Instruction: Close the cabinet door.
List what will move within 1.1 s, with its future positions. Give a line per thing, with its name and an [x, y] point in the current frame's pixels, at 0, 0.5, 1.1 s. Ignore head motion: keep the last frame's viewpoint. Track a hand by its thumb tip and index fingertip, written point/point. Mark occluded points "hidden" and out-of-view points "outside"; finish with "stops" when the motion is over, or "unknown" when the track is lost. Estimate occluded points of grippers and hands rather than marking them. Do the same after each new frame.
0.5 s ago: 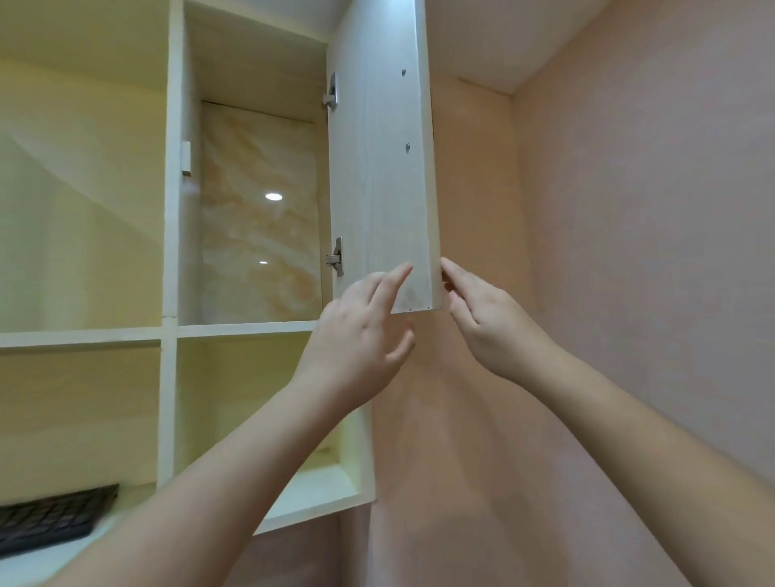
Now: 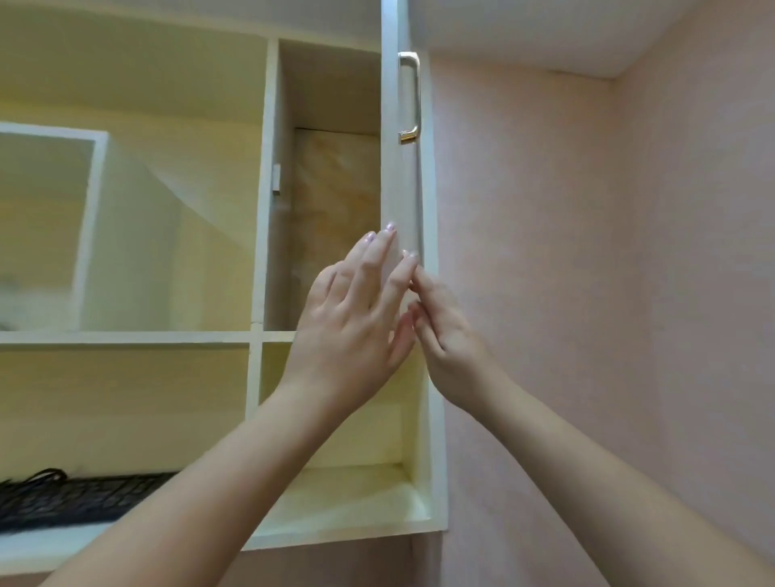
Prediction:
cream cabinet door with metal handle: [402, 169] [357, 192] [345, 197]
left hand: [406, 306]/[405, 255] [306, 317]/[309, 270] [298, 326]/[282, 282]
right hand: [409, 302]/[400, 254] [336, 308]/[340, 265] [315, 314]/[343, 271]

